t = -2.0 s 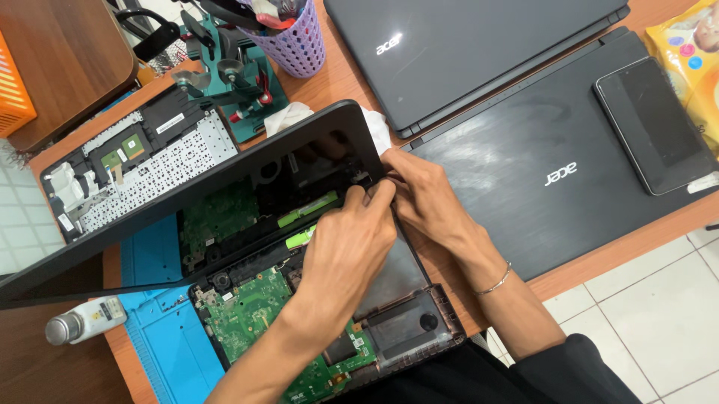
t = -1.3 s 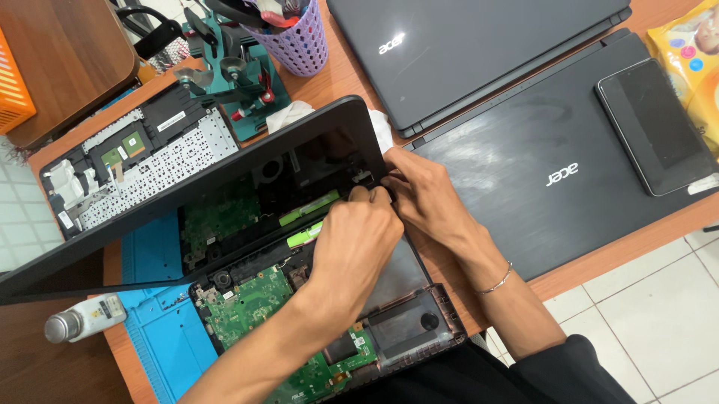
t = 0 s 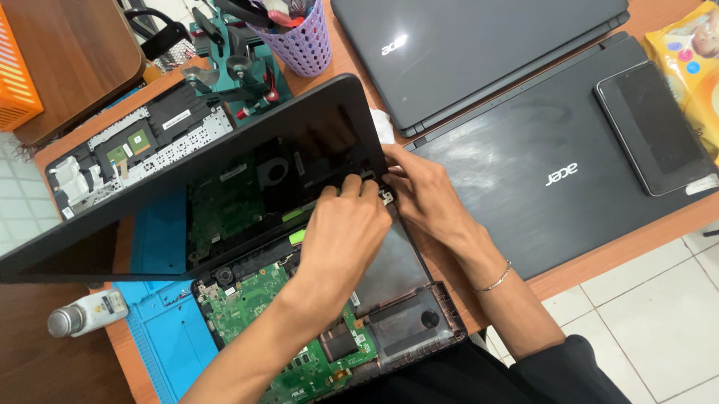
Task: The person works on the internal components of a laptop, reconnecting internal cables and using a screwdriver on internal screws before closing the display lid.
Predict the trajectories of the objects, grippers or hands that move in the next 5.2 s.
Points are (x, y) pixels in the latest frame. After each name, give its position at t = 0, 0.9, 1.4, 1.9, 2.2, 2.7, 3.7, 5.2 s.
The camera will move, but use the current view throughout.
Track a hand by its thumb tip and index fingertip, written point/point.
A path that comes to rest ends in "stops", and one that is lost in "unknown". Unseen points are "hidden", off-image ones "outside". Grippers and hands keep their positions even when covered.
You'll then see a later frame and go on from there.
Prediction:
left hand: (362, 222)/(361, 213) (349, 229)/(355, 218) (348, 233)/(361, 221) (352, 234)/(365, 216) (363, 231)/(363, 226) (366, 222)/(364, 212) (360, 218)/(364, 211) (359, 227)/(367, 213)
right hand: (389, 176)/(372, 152) (395, 181)/(378, 163) (396, 181)/(379, 163) (395, 183)/(380, 161) (395, 180)/(381, 165) (392, 181)/(380, 162) (393, 181)/(384, 164) (393, 179)/(375, 155)

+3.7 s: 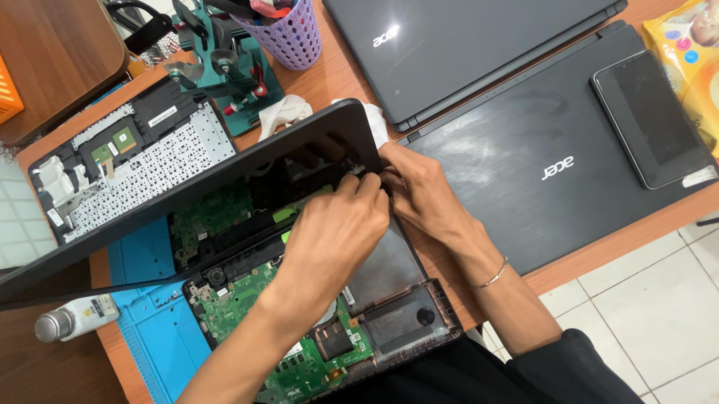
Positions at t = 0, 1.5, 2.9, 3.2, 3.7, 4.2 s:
left hand: (357, 217)/(361, 211) (356, 227)/(364, 213) (347, 229)/(355, 215) (347, 231)/(353, 218) (353, 223)/(358, 211) (374, 216)/(360, 209)

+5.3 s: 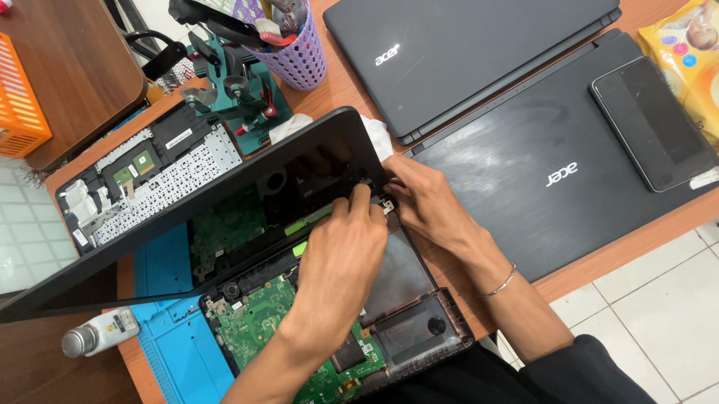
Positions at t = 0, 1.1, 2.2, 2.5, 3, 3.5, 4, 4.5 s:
lime green screwdriver: hidden (304, 257) (295, 264) (317, 246) hidden hidden hidden hidden
left hand: (359, 234)/(361, 226) (298, 261)/(278, 266) (289, 270)/(275, 270) (315, 254)/(298, 257) (344, 229)/(329, 234) (347, 224)/(332, 229) (351, 222)/(336, 227) (345, 224)/(330, 225)
right hand: (394, 192)/(379, 170) (389, 185)/(377, 160) (376, 170)/(373, 141) (378, 174)/(376, 154) (382, 177)/(370, 152) stops

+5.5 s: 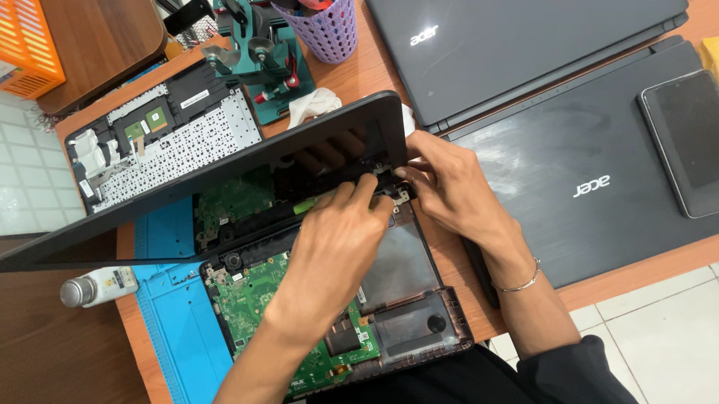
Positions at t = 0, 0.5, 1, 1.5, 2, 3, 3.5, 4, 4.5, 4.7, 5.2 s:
left hand: (361, 226)/(374, 212) (366, 227)/(369, 215) (371, 224)/(374, 212) (364, 223)/(365, 216) (364, 221)/(360, 214) (361, 214)/(358, 217) (376, 222)/(377, 211) (365, 222)/(363, 213) (386, 225)/(387, 209) (370, 215)/(364, 214) (368, 216)/(360, 216)
right hand: (407, 172)/(391, 142) (404, 171)/(393, 146) (405, 171)/(396, 152) (408, 173)/(398, 152) stops

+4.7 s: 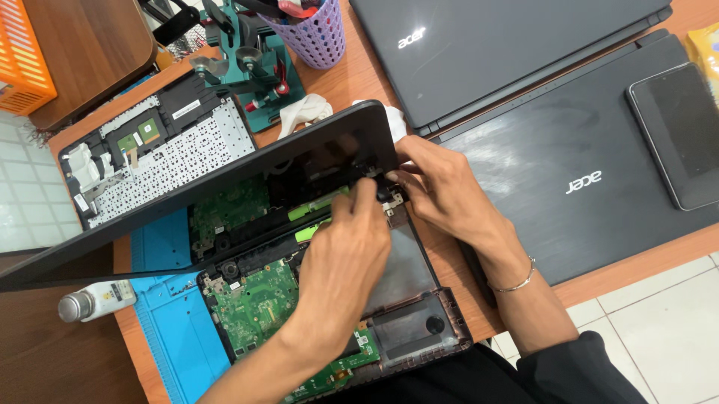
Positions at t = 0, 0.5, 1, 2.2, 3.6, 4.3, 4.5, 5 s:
left hand: (361, 218)/(354, 218) (359, 220)/(350, 219) (367, 226)/(368, 215) (378, 221)/(348, 213) (364, 228)/(359, 212) (357, 224)/(351, 219) (367, 230)/(360, 222) (366, 225)/(360, 220)

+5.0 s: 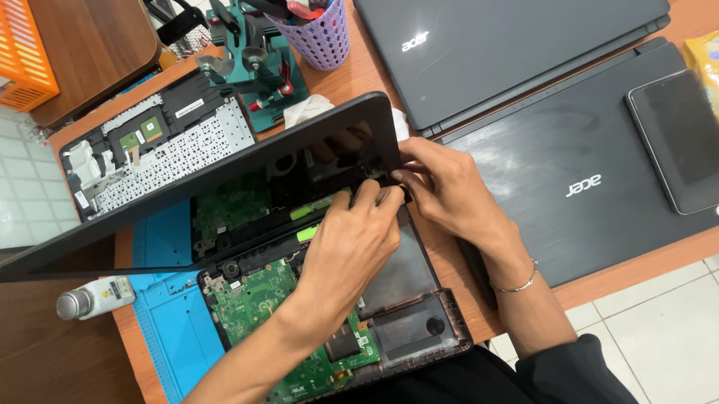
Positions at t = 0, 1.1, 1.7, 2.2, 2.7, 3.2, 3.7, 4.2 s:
open black laptop with exposed motherboard: (299, 239) (298, 251) (298, 251) (298, 251) (298, 251) (306, 255) (314, 253) (316, 250)
lime green screwdriver: hidden hidden (229, 325) (187, 364) (173, 360) (172, 349) stops
left hand: (369, 224)/(363, 219) (333, 241)/(335, 230) (218, 337)/(217, 326) (178, 373)/(184, 370) (167, 367)/(172, 362) (165, 359)/(172, 350) (163, 356)/(168, 347) (168, 355)/(173, 344)
right hand: (401, 174)/(394, 154) (406, 173)/(397, 147) (307, 284)/(309, 260) (256, 325)/(257, 295) (243, 328)/(243, 303) (226, 366)/(222, 334) (233, 366)/(243, 333) (235, 365)/(245, 327)

